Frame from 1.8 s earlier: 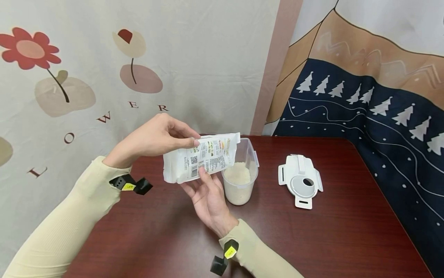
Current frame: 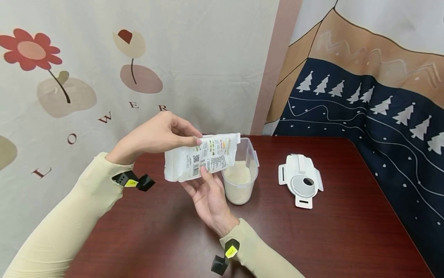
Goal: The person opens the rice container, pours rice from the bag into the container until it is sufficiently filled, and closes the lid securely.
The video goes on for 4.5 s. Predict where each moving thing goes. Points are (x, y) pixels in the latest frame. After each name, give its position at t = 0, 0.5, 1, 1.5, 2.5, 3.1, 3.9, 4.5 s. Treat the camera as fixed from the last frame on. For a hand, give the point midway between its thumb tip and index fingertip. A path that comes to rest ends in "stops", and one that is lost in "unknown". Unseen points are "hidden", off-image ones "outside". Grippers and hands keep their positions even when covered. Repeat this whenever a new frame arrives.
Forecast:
white printed rice bag: (202, 157) (203, 157) (202, 157) (203, 155) (205, 153) (207, 151) (209, 150) (208, 144)
left hand: (194, 142) (195, 142) (194, 143) (195, 141) (198, 128) (194, 135) (195, 150) (197, 142)
right hand: (193, 161) (194, 161) (194, 161) (195, 160) (199, 158) (202, 157) (203, 157) (196, 166)

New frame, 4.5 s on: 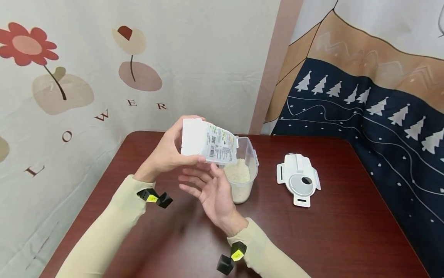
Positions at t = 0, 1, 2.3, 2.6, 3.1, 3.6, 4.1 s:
white printed rice bag: (208, 142) (212, 138) (228, 136) (235, 134) (241, 133) (243, 134) (245, 134)
left hand: (197, 141) (203, 132) (226, 126) (223, 133) (227, 143) stops
right hand: (196, 164) (234, 145) (224, 136) (233, 133) (240, 127) (241, 132) (245, 133)

